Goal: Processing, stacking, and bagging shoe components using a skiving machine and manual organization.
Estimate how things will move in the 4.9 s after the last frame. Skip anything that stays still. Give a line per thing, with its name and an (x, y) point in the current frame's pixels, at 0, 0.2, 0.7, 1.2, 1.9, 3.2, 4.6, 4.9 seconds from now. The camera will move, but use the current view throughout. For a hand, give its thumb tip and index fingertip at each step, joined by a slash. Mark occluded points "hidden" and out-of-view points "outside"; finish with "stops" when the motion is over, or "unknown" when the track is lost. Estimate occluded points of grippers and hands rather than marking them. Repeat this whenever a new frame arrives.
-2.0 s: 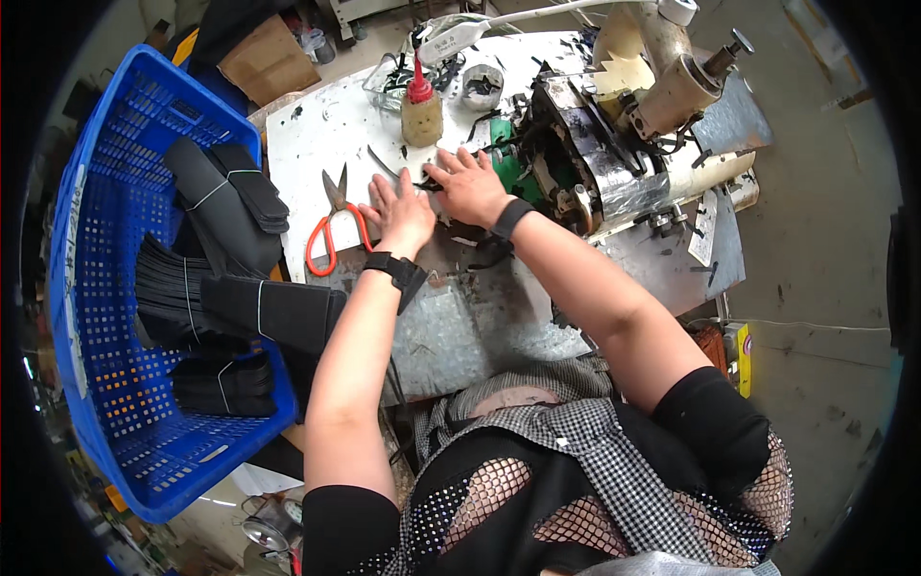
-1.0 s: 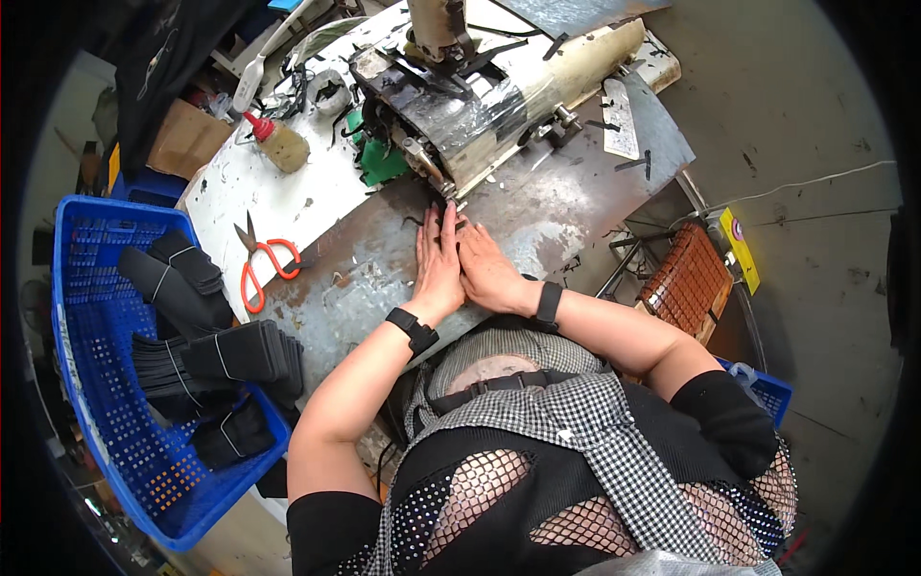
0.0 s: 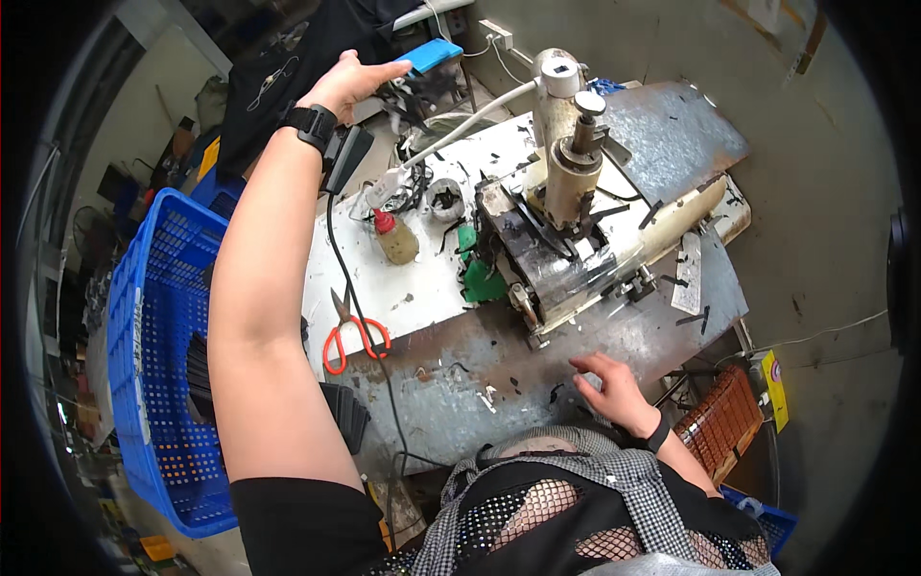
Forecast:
thick stack of black shoe pieces: (340, 413) (340, 413) (340, 413) (340, 413) (267, 449) (393, 399) (399, 380) (399, 380)
thin stack of black shoe pieces: hidden hidden hidden hidden hidden hidden (454, 428) (525, 375)
white rubber band: (289, 393) (289, 393) (289, 393) (289, 393) (295, 407) (475, 348) (490, 345) (490, 345)
left hand: (410, 65)/(362, 59) (359, 85)/(350, 87) (274, 449)/(290, 473) (327, 508)/(328, 503) (310, 416)/(315, 411) (389, 410)/(393, 378) (453, 457)/(456, 399) (479, 406)/(491, 379)
right hand: (580, 379)/(576, 362) (581, 383)/(576, 365) (503, 402)/(495, 401) (404, 343)/(398, 328) (335, 424)/(333, 397) (477, 335)/(472, 324) (474, 416)/(463, 406) (578, 374)/(573, 358)

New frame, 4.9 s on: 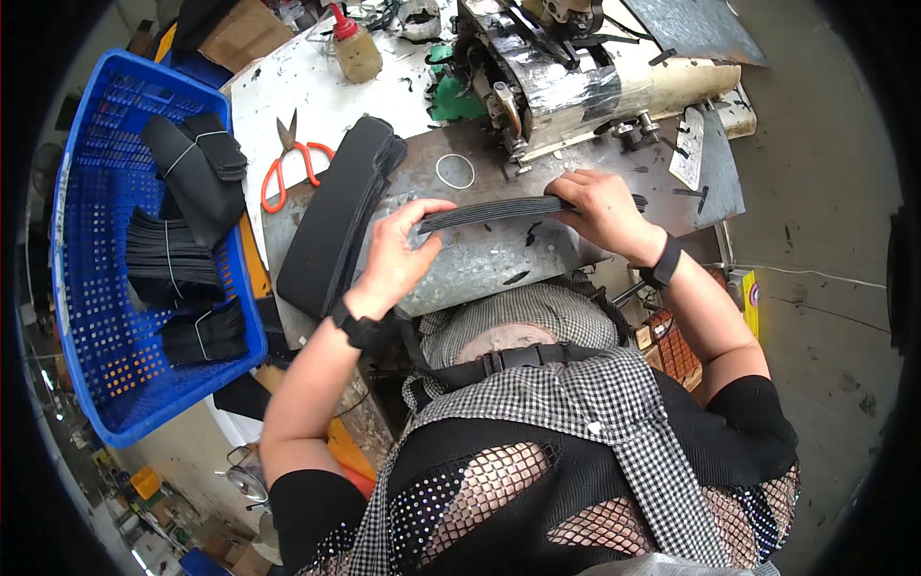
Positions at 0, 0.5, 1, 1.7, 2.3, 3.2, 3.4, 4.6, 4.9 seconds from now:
thin stack of black shoe pieces: (497, 210) (524, 217) (535, 186) (585, 200) (613, 222) (602, 190) (603, 184) (614, 176) (627, 174)
left hand: (438, 247)/(453, 212) (471, 234)/(454, 187) (449, 221)/(434, 128) (554, 164)/(532, 78) (529, 193)/(600, 147) (504, 108)/(510, 137) (509, 99)/(509, 129) (529, 84)/(541, 83) (548, 88)/(558, 84)
right hand: (560, 218)/(556, 195) (566, 232)/(565, 195) (574, 214)/(553, 208) (588, 175)/(579, 231) (601, 162)/(571, 164) (630, 152)/(592, 141) (634, 135)/(599, 131) (658, 131)/(626, 121) (676, 125)/(636, 115)

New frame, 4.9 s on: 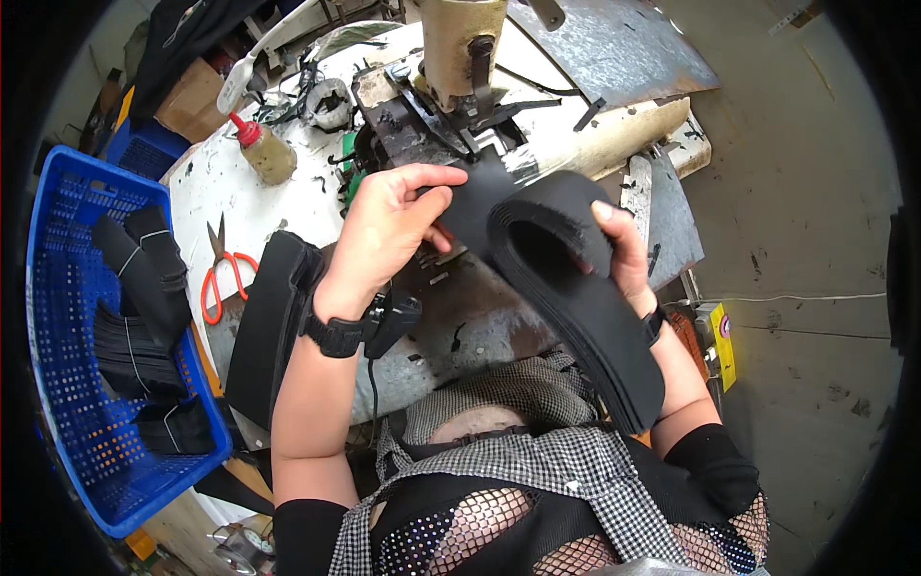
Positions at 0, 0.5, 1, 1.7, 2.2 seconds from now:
thin stack of black shoe pieces: (547, 281) (544, 299) (569, 276) (536, 290) (544, 305)
left hand: (449, 192)/(465, 180) (464, 284)/(497, 223) (459, 197)/(475, 202) (414, 215)/(434, 205) (437, 249)/(452, 224)
right hand: (607, 209)/(558, 203) (601, 262)/(565, 233) (610, 195)/(574, 189) (557, 231)/(520, 223) (574, 285)/(540, 254)

